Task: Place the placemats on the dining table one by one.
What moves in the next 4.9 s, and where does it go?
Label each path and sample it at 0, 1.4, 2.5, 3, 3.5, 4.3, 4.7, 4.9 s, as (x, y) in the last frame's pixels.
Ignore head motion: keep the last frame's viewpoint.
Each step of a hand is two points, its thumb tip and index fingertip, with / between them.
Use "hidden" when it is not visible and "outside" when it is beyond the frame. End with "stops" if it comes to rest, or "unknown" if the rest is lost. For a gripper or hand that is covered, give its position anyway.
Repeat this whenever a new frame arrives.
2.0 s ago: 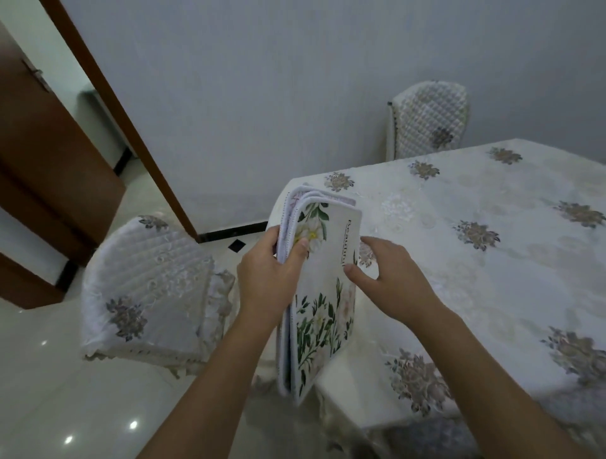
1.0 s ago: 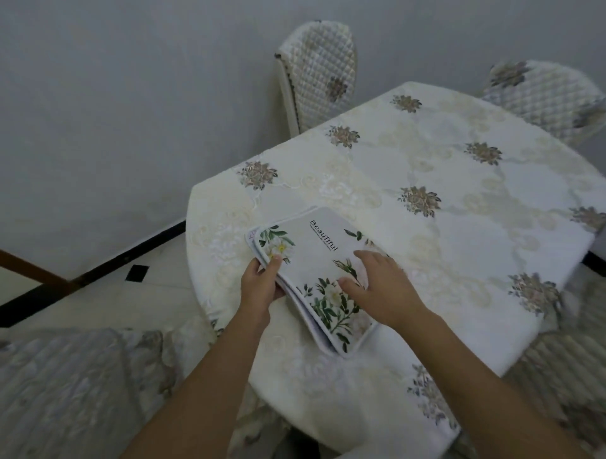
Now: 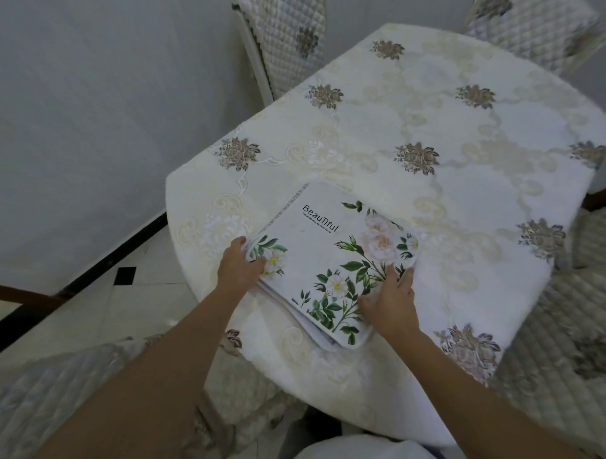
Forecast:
white floral placemat without border: (333, 260) (340, 244) (423, 186) (425, 185) (431, 187) (327, 245) (283, 283) (284, 292)
stack of placemats with blue rose-patterned top: (312, 328) (326, 311) (414, 249) (415, 242) stops
left hand: (265, 257)/(243, 237) (272, 254)/(265, 245) (369, 200)/(359, 194) (360, 193)/(350, 185) (362, 192)/(359, 194) (234, 268)/(235, 265) (191, 294)/(192, 292) (196, 293)/(196, 290)
right hand: (361, 295)/(392, 263) (374, 267)/(380, 256) (462, 203)/(466, 199) (463, 222)/(475, 221) (474, 221)/(481, 223) (385, 267)/(393, 272) (334, 312)/(342, 316) (321, 333)/(331, 334)

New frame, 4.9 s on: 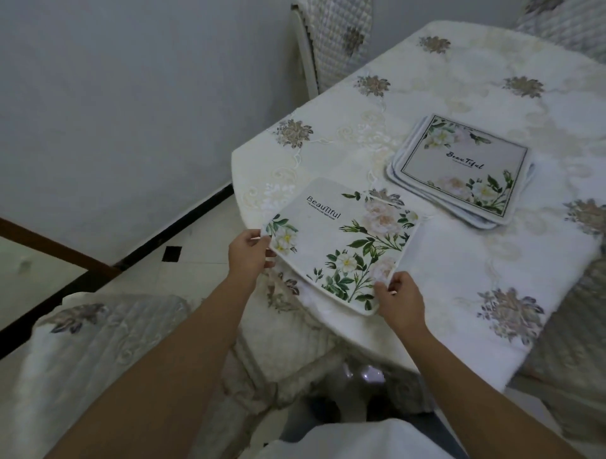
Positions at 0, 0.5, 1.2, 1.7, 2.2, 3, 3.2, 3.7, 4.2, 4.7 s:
left hand: (267, 238)/(267, 238) (267, 259)/(267, 252) (267, 251)/(263, 240) (275, 253)/(269, 233) (293, 262)/(284, 236) (310, 273)/(285, 239) (311, 274)/(285, 238) (314, 277)/(286, 238) (313, 245)/(305, 229) (363, 211)/(363, 195)
right hand: (376, 279)/(385, 282) (367, 307)/(370, 311) (365, 308)/(366, 311) (365, 301)/(382, 294) (347, 304)/(358, 275) (337, 313)/(329, 286) (342, 321)/(331, 289) (343, 317)/(333, 285) (364, 284)/(363, 258) (392, 226)/(394, 205)

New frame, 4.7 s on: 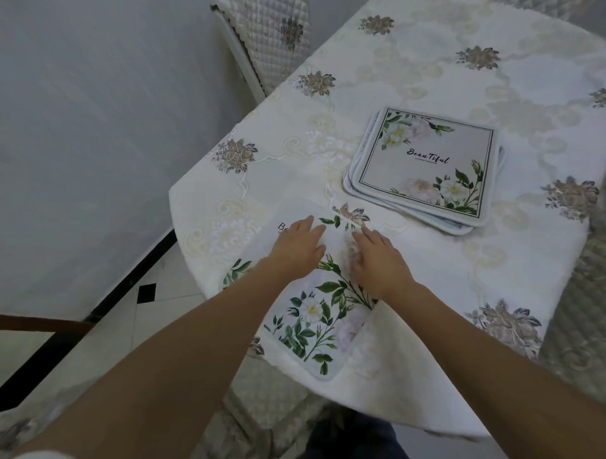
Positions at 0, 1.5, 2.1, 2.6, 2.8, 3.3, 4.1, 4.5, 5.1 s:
left hand: (322, 242)/(320, 220) (258, 271)/(263, 254) (268, 337)/(276, 321) (230, 316)/(239, 300) (236, 315)/(240, 299) (253, 316)/(252, 299) (443, 276)/(416, 233) outside unknown
right hand: (356, 256)/(355, 229) (346, 327)/(350, 298) (293, 370)/(291, 337) (316, 388)/(307, 360) (315, 385)/(306, 356) (310, 372)/(312, 339) (529, 322)/(563, 262) outside unknown

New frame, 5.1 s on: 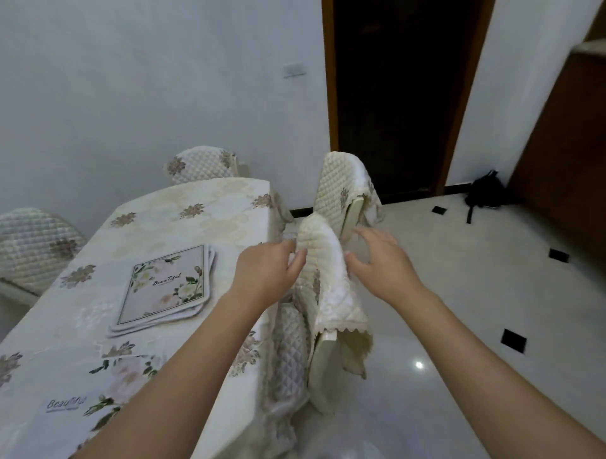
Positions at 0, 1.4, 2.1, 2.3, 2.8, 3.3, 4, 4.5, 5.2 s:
stack of placemats with blue rose-patterned top: (166, 321) (166, 321) (166, 321) (166, 321) (166, 321) (166, 321) (166, 321) (208, 271) (210, 268)
left hand: (304, 248)/(289, 256) (246, 205)/(238, 219) (191, 250)/(164, 261) (214, 227)/(193, 237) (219, 213)/(198, 231) (189, 244)/(174, 255) (193, 289)/(176, 302) (189, 292)/(163, 309) (183, 297)/(175, 312)
right hand: (347, 249)/(354, 227) (273, 190)/(264, 182) (207, 234)/(189, 224) (225, 214)/(209, 208) (225, 203)/(208, 201) (202, 224)/(188, 222) (198, 257)/(186, 252) (199, 258)/(190, 252) (194, 256)/(194, 246)

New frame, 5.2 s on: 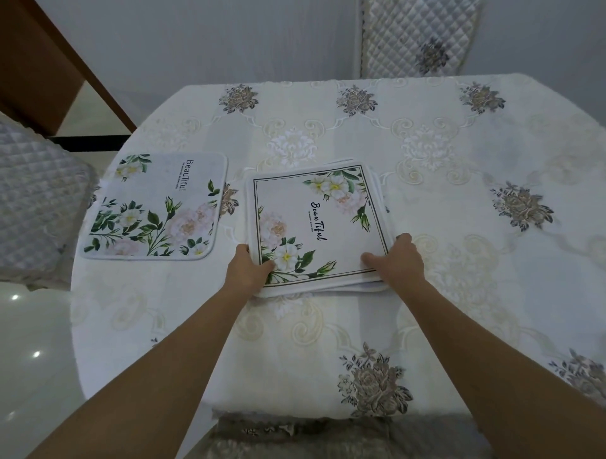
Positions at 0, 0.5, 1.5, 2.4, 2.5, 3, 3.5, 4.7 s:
white floral placemat with black border: (317, 225) (336, 226) (556, 299) (551, 308) (549, 307) (412, 263) (306, 265) (302, 304)
stack of placemats with blue rose-patterned top: (336, 289) (348, 291) (504, 365) (531, 286) stops
left hand: (274, 259)/(254, 253) (292, 258)/(277, 245) (487, 311)/(474, 294) (467, 314)/(452, 303) (457, 311)/(452, 309) (347, 298)/(348, 296) (267, 336)/(270, 329) (223, 367)/(218, 366)
right hand: (363, 255)/(395, 245) (399, 246)/(416, 239) outside outside outside (490, 295)/(489, 289) (300, 304)/(307, 299) (368, 362)/(382, 329)

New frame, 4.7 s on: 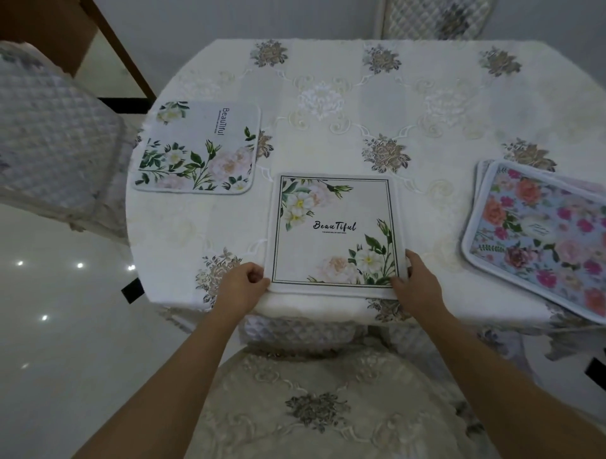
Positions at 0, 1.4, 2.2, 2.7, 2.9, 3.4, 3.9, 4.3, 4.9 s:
white floral placemat with black border: (334, 232) (321, 235) stops
left hand: (268, 278)/(264, 277) (260, 274)/(249, 277) (291, 211)/(290, 199) (313, 199)/(315, 180) (302, 194)/(302, 182) (289, 200)/(289, 189) (276, 250)/(275, 236) (272, 299)/(271, 280) (296, 318)/(299, 299)
right hand: (392, 274)/(404, 251) (379, 276)/(390, 250) (343, 216)/(347, 194) (321, 199)/(321, 183) (330, 196)/(333, 181) (348, 198)/(352, 184) (363, 250)/(366, 232) (367, 302)/(371, 274) (338, 320)/(334, 297)

